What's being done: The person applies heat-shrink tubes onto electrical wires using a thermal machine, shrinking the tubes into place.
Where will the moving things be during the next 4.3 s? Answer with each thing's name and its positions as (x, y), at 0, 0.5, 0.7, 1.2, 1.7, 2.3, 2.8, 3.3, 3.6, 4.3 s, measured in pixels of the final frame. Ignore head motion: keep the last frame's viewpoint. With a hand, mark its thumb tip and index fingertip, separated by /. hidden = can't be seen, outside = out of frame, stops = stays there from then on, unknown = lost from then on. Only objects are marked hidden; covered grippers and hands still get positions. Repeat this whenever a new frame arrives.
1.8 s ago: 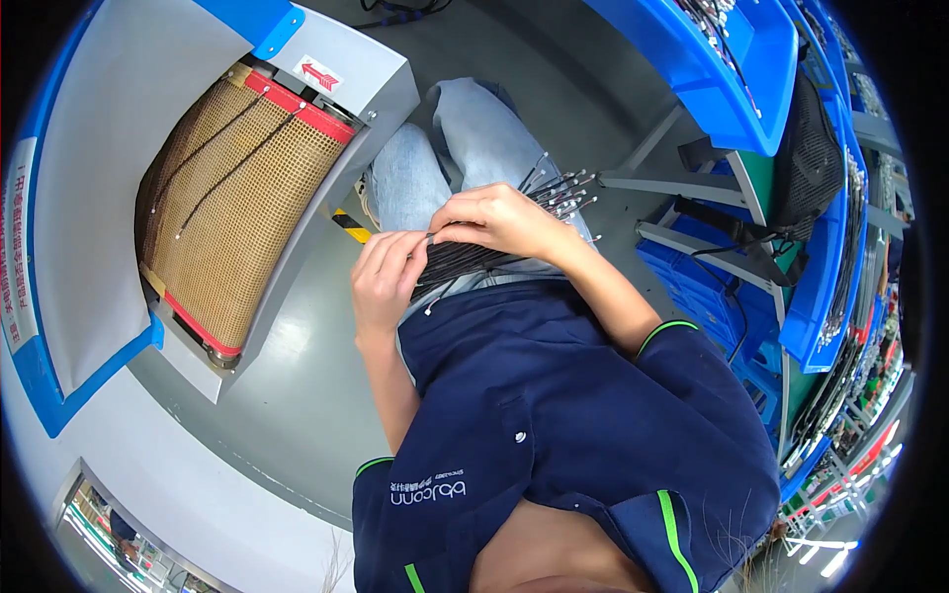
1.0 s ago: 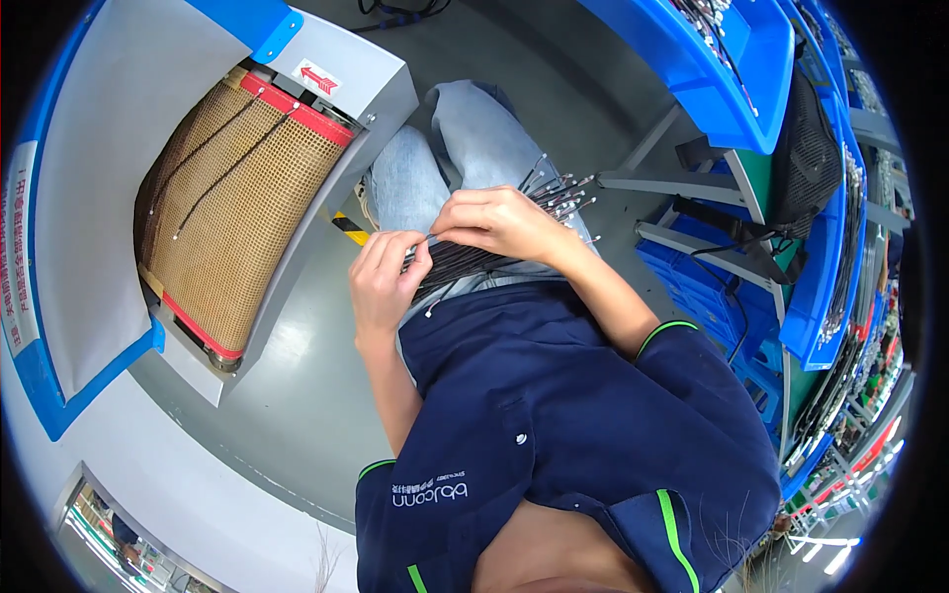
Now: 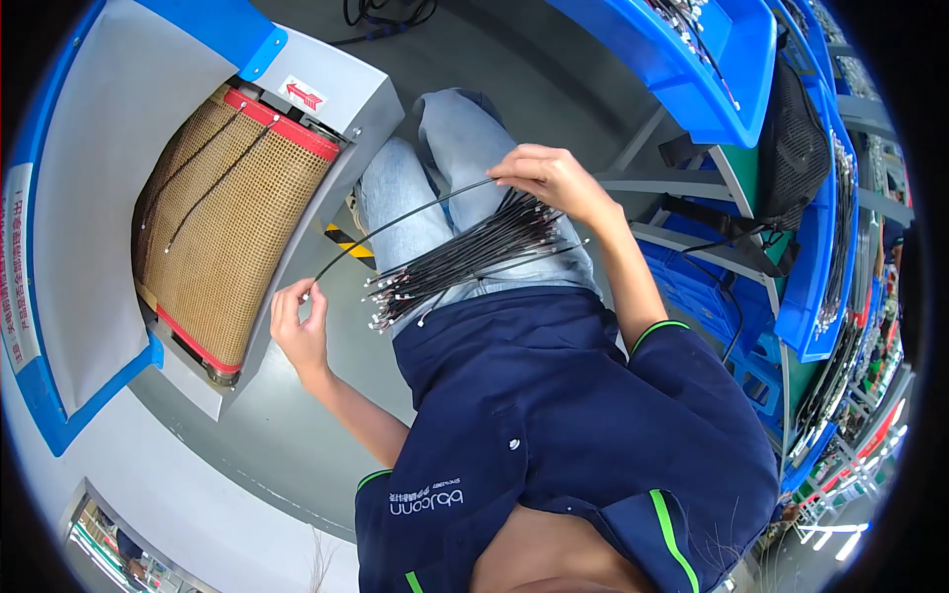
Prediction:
black wire with white connectors: (420, 209) (414, 218) (411, 223) (399, 232) (203, 228) (176, 216) (238, 180) stops
left hand: (314, 286)/(308, 283) (309, 292)/(303, 290) (311, 294)/(304, 291) (301, 297)/(295, 293) (156, 295)/(155, 292) (141, 288)/(136, 282) (339, 249)/(339, 238) (378, 259)/(379, 250) (376, 259)/(379, 253) (415, 254)/(409, 247)
right hand: (500, 185)/(497, 175) (502, 193)/(503, 186) (500, 194)/(502, 189) (499, 198)/(497, 192) (271, 183)/(267, 172) (249, 177)/(239, 161) (465, 223)/(462, 213) (467, 208)/(460, 202) (466, 212)/(457, 204) (426, 254)/(420, 243)

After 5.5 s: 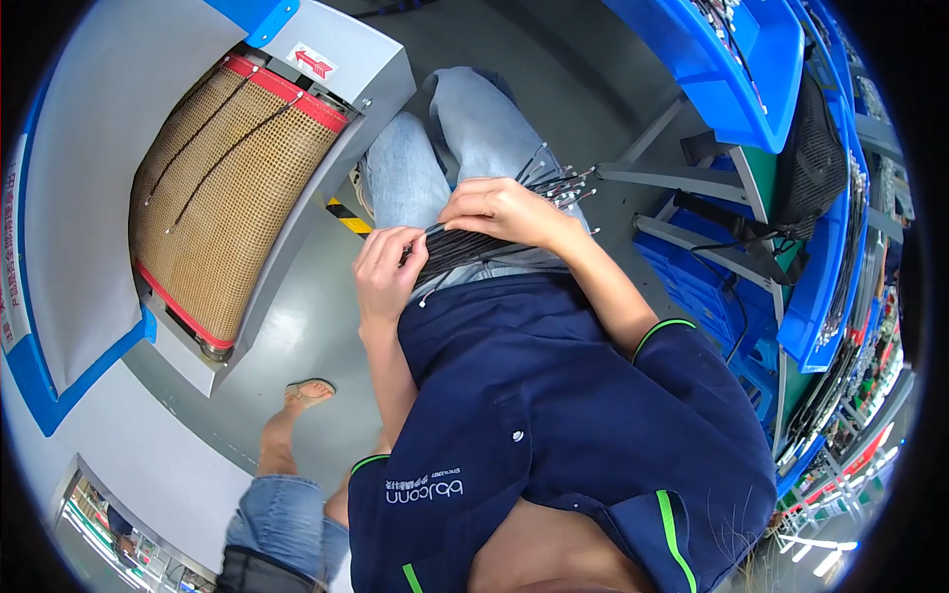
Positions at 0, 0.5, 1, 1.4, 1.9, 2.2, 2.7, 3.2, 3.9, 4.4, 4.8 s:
black wire with white connectors: (482, 212) (481, 212) (468, 193) (455, 196) (452, 198) (451, 199) (429, 212) (426, 215) (419, 210) (226, 185) (190, 174)
left hand: (419, 236)/(415, 233) (421, 238)/(418, 234) (381, 247)/(377, 243) (356, 257)/(352, 255) (355, 258)/(349, 254) (354, 259)/(350, 257) (333, 263)/(327, 260) (327, 270)/(322, 266) (317, 266)/(311, 263) (156, 256)/(156, 254) (137, 246)/(134, 246)
right hand: (454, 226)/(446, 215) (465, 226)/(462, 214) (505, 186)/(506, 178) (545, 172)/(543, 163) (549, 172)/(549, 165) (551, 176)/(553, 168) (541, 194)/(540, 185) (532, 197)/(533, 187) (526, 194)/(527, 181) (284, 156)/(278, 137) (219, 140)/(213, 131)

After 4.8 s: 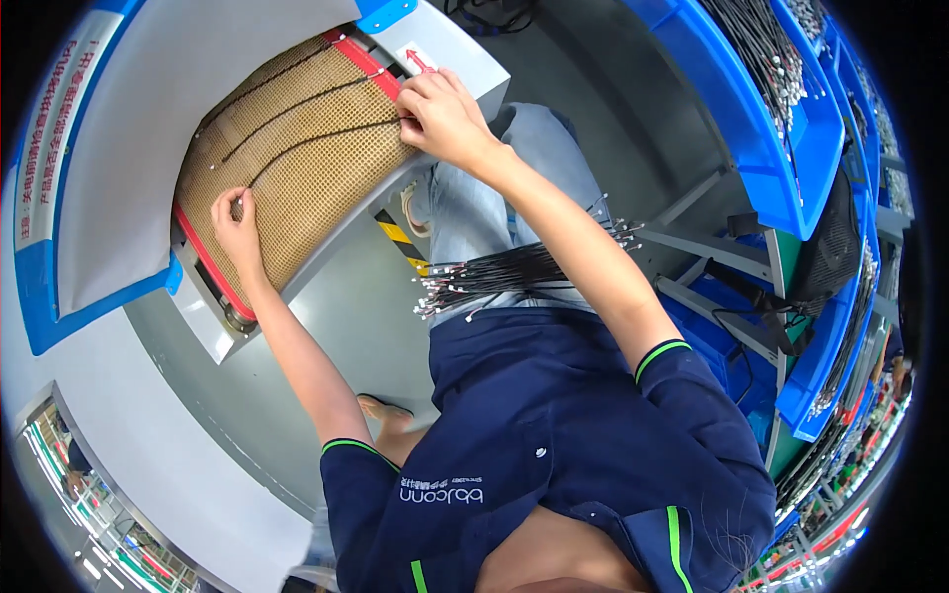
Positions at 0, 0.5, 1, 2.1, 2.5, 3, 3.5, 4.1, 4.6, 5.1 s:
black wire with white connectors: (316, 138) (409, 140) stops
black wire with white connectors: hidden hidden hidden (568, 250) (596, 256) (591, 259) (593, 261) (589, 259) (578, 258) (561, 236)
left hand: (248, 189)/(242, 188) (308, 230)/(297, 216) (505, 274)/(504, 257) (516, 273)/(515, 268) (568, 271)/(565, 266) (564, 278)/(561, 270) (568, 276)/(566, 270) (561, 275)/(566, 270) (550, 274)/(554, 271) (486, 276)/(486, 271)
right hand: (410, 120)/(408, 109) (572, 219)/(564, 206) (585, 262)/(582, 252) (637, 249)/(633, 241) (595, 271)/(591, 263) (586, 276)/(583, 267) (588, 277)/(585, 269) (595, 272)/(590, 263) (600, 265)/(599, 256) (645, 238)/(646, 232)

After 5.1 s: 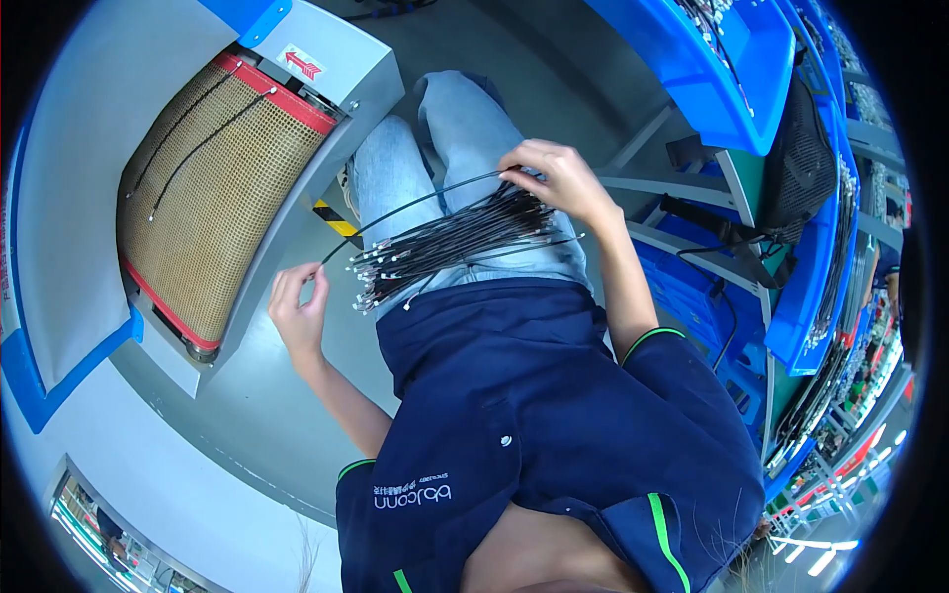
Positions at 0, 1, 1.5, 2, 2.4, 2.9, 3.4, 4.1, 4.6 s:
black wire with white connectors: (423, 199) (397, 215) (315, 197) (153, 181) (156, 180) (194, 149) stops
black wire with white connectors: hidden hidden hidden hidden hidden hidden (409, 220) (425, 205) (458, 203)
left hand: (319, 269)/(315, 264) (293, 283)/(288, 282) (204, 275)/(197, 274) (97, 262)/(96, 262) (94, 270)/(85, 264) (305, 246)/(306, 233) (342, 254)/(342, 244) (334, 250)/(335, 244) (387, 243)/(388, 233)
right hand: (504, 175)/(504, 168) (501, 186)/(502, 181) (409, 162)/(410, 155) (158, 151)/(156, 141) (173, 169)/(165, 154) (410, 225)/(409, 211) (420, 219)/(417, 211) (513, 178)/(502, 168) (419, 233)/(407, 224)

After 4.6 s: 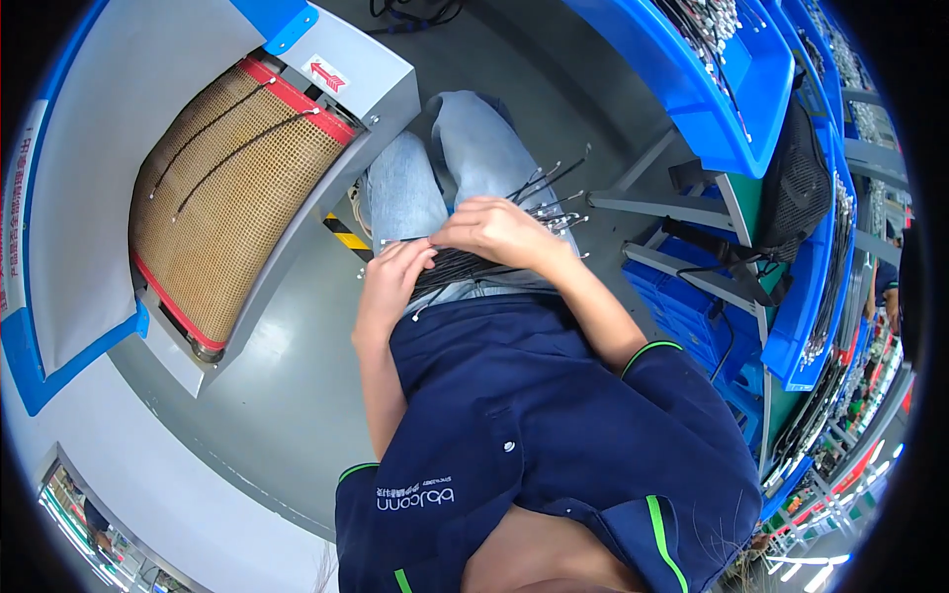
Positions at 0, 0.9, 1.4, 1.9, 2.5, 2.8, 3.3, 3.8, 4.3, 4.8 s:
black wire with white connectors: (489, 218) (467, 223) (460, 214) (448, 207) (438, 210) (425, 218) (308, 206) (191, 180) (232, 166) (232, 166)
left hand: (423, 250)/(424, 241) (413, 251)/(410, 242) (390, 244)/(386, 239) (346, 258)/(341, 253) (329, 268)/(325, 265) (320, 270)/(313, 267) (209, 267)/(203, 264) (132, 249)/(130, 249) (146, 286)/(137, 265) (364, 568)/outside
right hand: (455, 242)/(445, 234) (435, 246)/(431, 234) (475, 217)/(474, 206) (546, 183)/(545, 173) (542, 185)/(547, 176) (533, 200)/(537, 191) (405, 179)/(408, 169) (229, 149)/(227, 137) (409, 176)/(403, 166) (456, 223)/(452, 214)

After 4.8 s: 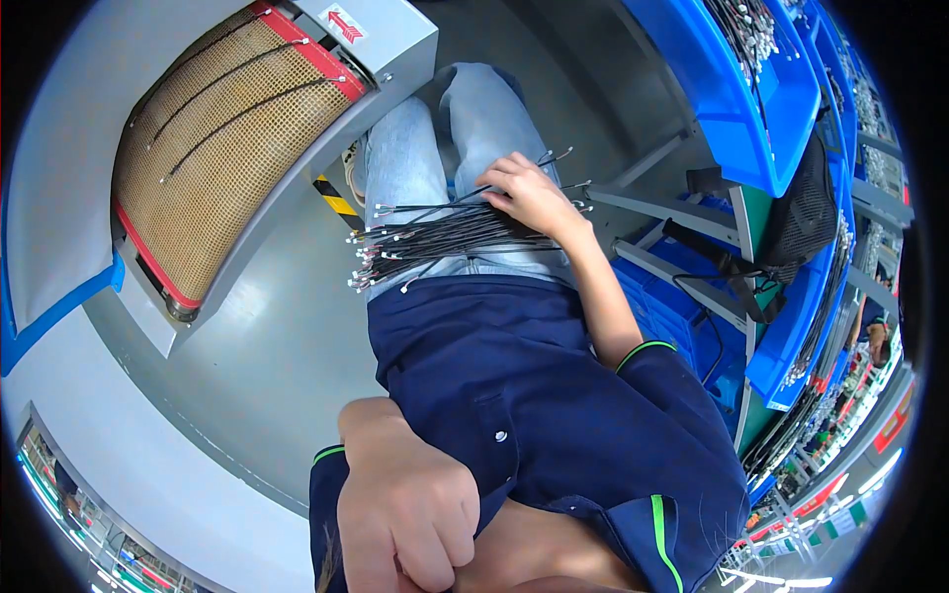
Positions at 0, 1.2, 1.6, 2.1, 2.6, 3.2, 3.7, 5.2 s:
black wire with white connectors: hidden (463, 177) (465, 205) (491, 205) (509, 209) (507, 211) (483, 193) (430, 190)
left hand: outside (398, 191)/(395, 170) (421, 214)/(421, 206) (433, 223)/(435, 210) (456, 226)/(454, 212) (450, 225)/(451, 219) (399, 220)/(396, 214) (369, 205)/(376, 189)
right hand: (486, 192)/(483, 181) (503, 186)/(494, 174) (483, 207)/(472, 195) (480, 217)/(472, 207) (480, 224)/(479, 211) (489, 224)/(491, 211) (520, 197)/(515, 184) (504, 191)/(501, 177)

